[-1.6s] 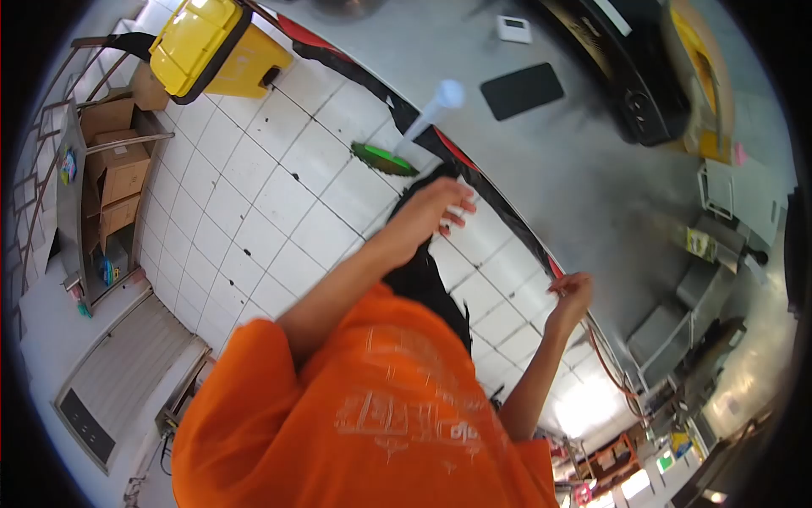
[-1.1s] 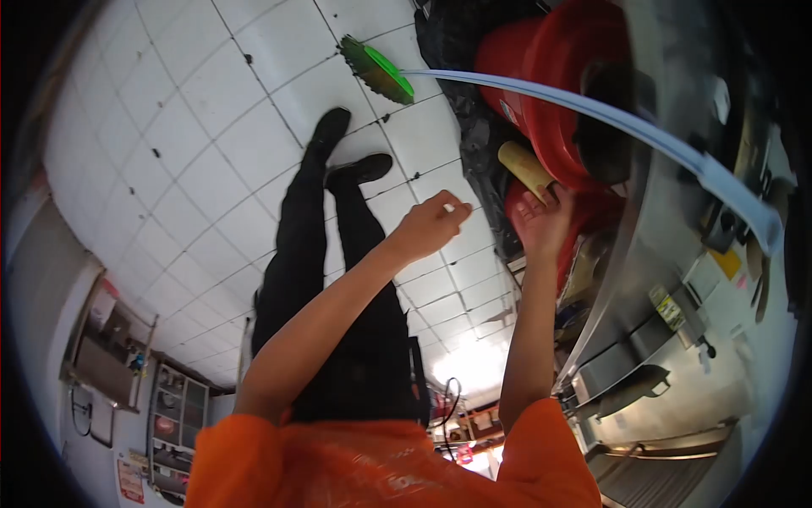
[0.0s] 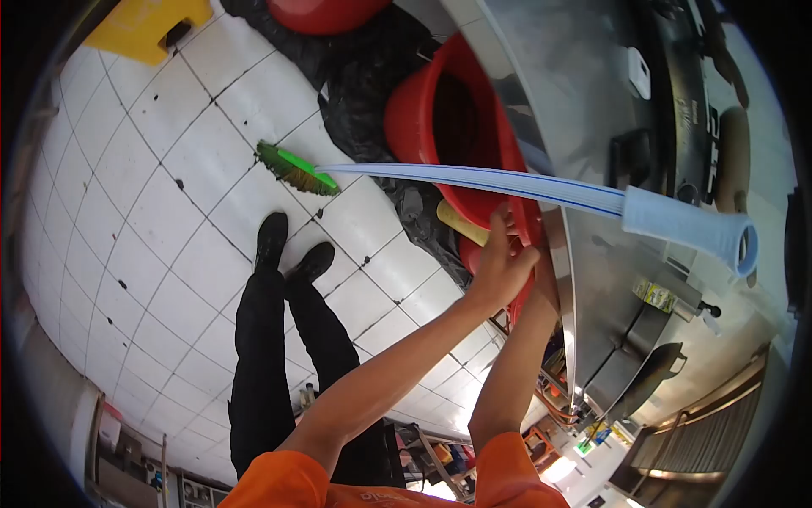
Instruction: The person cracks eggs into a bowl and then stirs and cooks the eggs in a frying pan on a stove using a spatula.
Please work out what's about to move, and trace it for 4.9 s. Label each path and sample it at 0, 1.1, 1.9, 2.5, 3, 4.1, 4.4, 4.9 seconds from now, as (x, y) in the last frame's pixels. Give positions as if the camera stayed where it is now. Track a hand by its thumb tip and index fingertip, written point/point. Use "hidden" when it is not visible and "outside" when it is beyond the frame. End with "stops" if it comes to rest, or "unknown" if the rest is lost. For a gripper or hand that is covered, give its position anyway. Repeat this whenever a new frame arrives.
green broom with light blue handle: (488, 180) (488, 180) (315, 49) (341, 102) hidden hidden hidden hidden
gray slotted spatula: hidden (734, 197) (734, 197) (734, 197) hidden (774, 249) (750, 236) (743, 188)
left hand: (534, 251)/(513, 204) (243, 278)/(226, 256) outside (443, 18)/(427, 12) (762, 361)/(747, 372) (761, 253)/(752, 263) stops
right hand: (578, 236)/(569, 216) (400, 416)/(402, 408) (362, 499)/(357, 501) (521, 420)/(517, 414) (664, 395)/(659, 387) (787, 305)/(786, 301) (767, 281)/(764, 282) (762, 223)/(758, 222)

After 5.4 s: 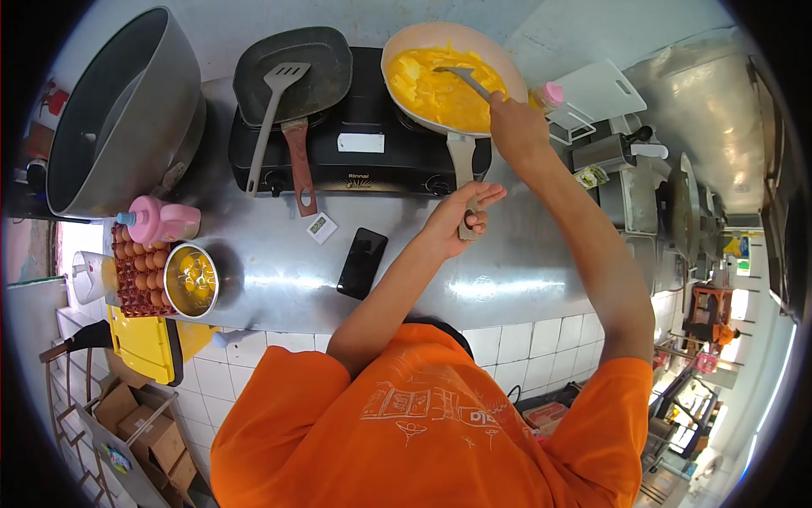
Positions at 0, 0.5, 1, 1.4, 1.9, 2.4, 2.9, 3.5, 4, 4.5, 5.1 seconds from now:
gray slotted spatula: (480, 88) (511, 107) (434, 101) (455, 75) (485, 112) (520, 140) (509, 101) (510, 74) (520, 104) (484, 61) (501, 129)
left hand: (484, 186)/(498, 191) (482, 185)/(491, 189) (485, 196)/(486, 195) (488, 185)/(486, 194) (494, 186)/(491, 191) (492, 188)/(492, 189) (491, 188)/(479, 195) (490, 188)/(489, 190) (488, 186)/(484, 190) (490, 188)/(480, 195) (490, 186)/(495, 191)
right hand: (501, 114)/(504, 114) (556, 141)/(559, 131) (447, 139)/(454, 124) (459, 111)/(472, 85) (512, 144)/(513, 133) (551, 183)/(552, 171) (528, 131)/(522, 111) (539, 90)/(532, 79) (538, 131)/(539, 129) (513, 81)/(501, 63) (543, 156)/(535, 133)

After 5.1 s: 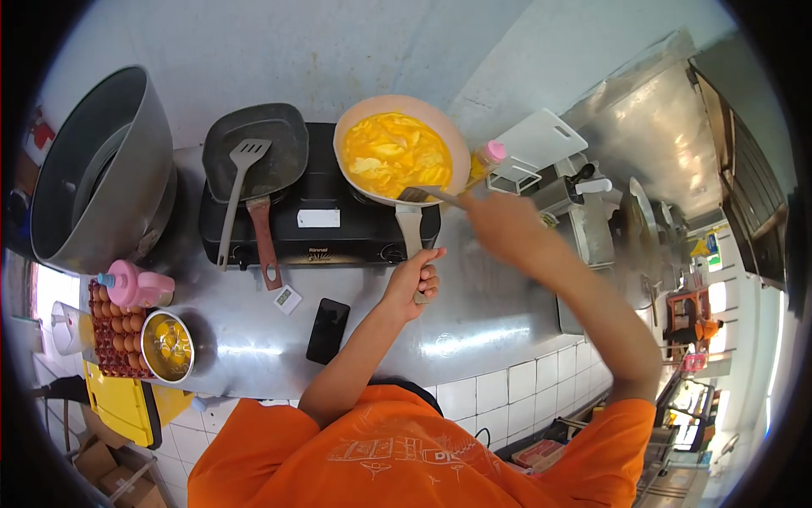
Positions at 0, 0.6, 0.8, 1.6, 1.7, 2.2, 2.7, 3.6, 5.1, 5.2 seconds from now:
gray slotted spatula: (443, 197) (423, 139) (442, 137) (453, 177) (449, 182) (456, 137) (447, 161) (451, 157) (438, 150) (429, 148)
right hand: (480, 219)/(472, 198) (431, 165)/(434, 160) (455, 155)/(455, 155) (475, 194)/(486, 198) (472, 200)/(484, 202) (483, 154)/(492, 155) (462, 178)/(471, 182) (477, 178)/(487, 181) (450, 168)/(460, 171) (444, 167)/(453, 169)

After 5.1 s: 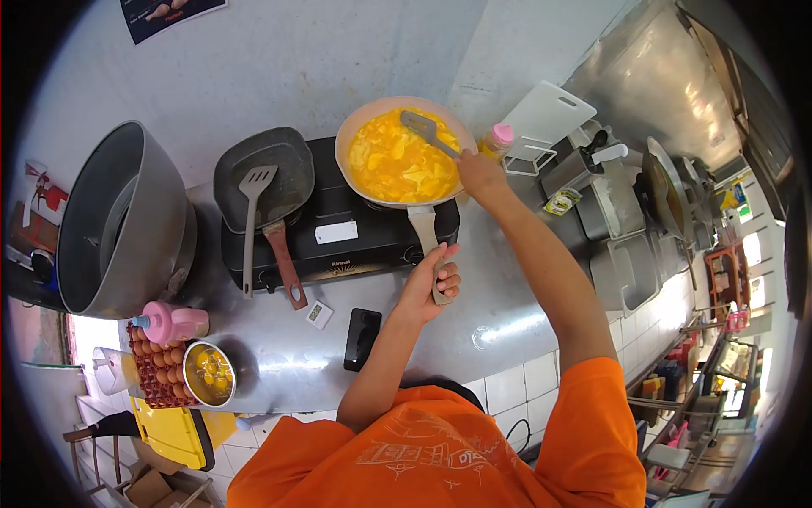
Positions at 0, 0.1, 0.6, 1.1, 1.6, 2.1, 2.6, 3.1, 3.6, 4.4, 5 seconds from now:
gray slotted spatula: (440, 145) (431, 144) (425, 177) (450, 146) (453, 151) (448, 173) (434, 187) (462, 138) (431, 149) (435, 121) (431, 95)
right hand: (456, 161)/(467, 162) (450, 161)/(460, 161) (453, 190)/(464, 188) (489, 151)/(500, 149) (468, 168)/(477, 168) (475, 191)/(484, 191) (469, 205)/(479, 200) (487, 161)/(493, 155) (459, 171)/(463, 169) (481, 126)/(477, 122) (463, 92)/(459, 92)

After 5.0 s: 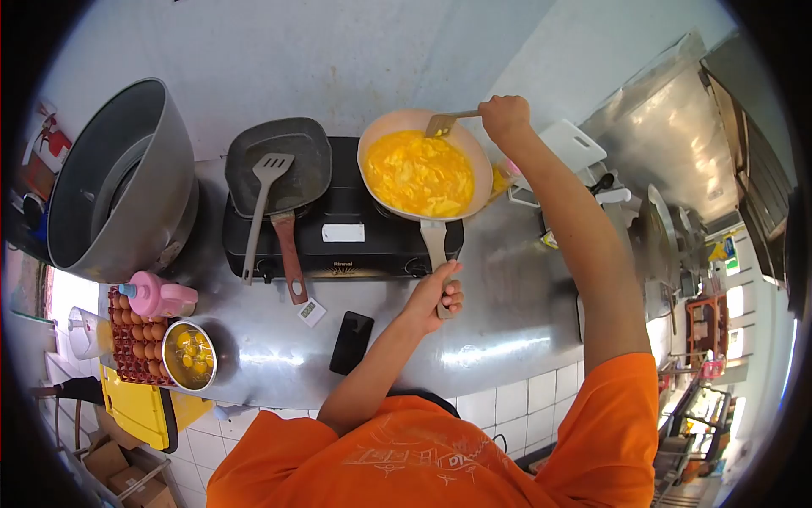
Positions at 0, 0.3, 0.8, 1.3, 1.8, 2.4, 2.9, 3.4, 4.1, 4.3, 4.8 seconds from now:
gray slotted spatula: (462, 116) (485, 160) (484, 190) (476, 141) (471, 192) (469, 150) (433, 176) (483, 163) (472, 190) (478, 215) (437, 171)
left hand: (454, 263)/(461, 271) (454, 263)/(463, 269) (456, 264)/(464, 270) (455, 262)/(465, 268) (456, 261)/(466, 267) (446, 256)/(472, 256) (438, 253)/(466, 252) unknown
right hand: (493, 118)/(489, 117) (511, 160)/(509, 155) (512, 184)/(528, 185) (503, 156)/(506, 148) (496, 209)/(500, 206) (493, 164)/(497, 163) (468, 196)/(473, 192) (520, 186)/(527, 177) (518, 215)/(519, 208) (522, 232)/(517, 214) (447, 206)/(451, 191)

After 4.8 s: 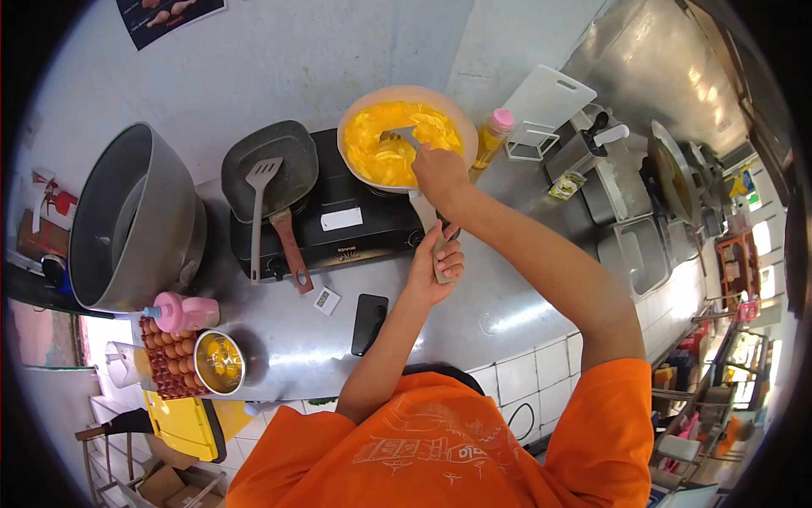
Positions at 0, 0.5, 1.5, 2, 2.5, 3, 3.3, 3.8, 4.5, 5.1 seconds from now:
beige frying pan: (406, 141) (409, 140) (406, 138) (405, 140) (406, 140) (406, 141) (407, 140) (427, 143) (438, 148) (420, 145)
gray slotted spatula: (411, 141) (441, 142) (436, 125) (445, 176) (390, 158) (411, 147) (438, 153) (429, 157) (437, 142) (439, 174)
right hand: (428, 172)/(430, 157) (469, 164)/(468, 161) (457, 143)/(461, 142) (483, 192)/(482, 187) (403, 192)/(407, 168) (432, 176)/(432, 160) (474, 171)/(470, 162) (435, 191)/(436, 186) (458, 164)/(458, 159) (448, 223)/(453, 204)

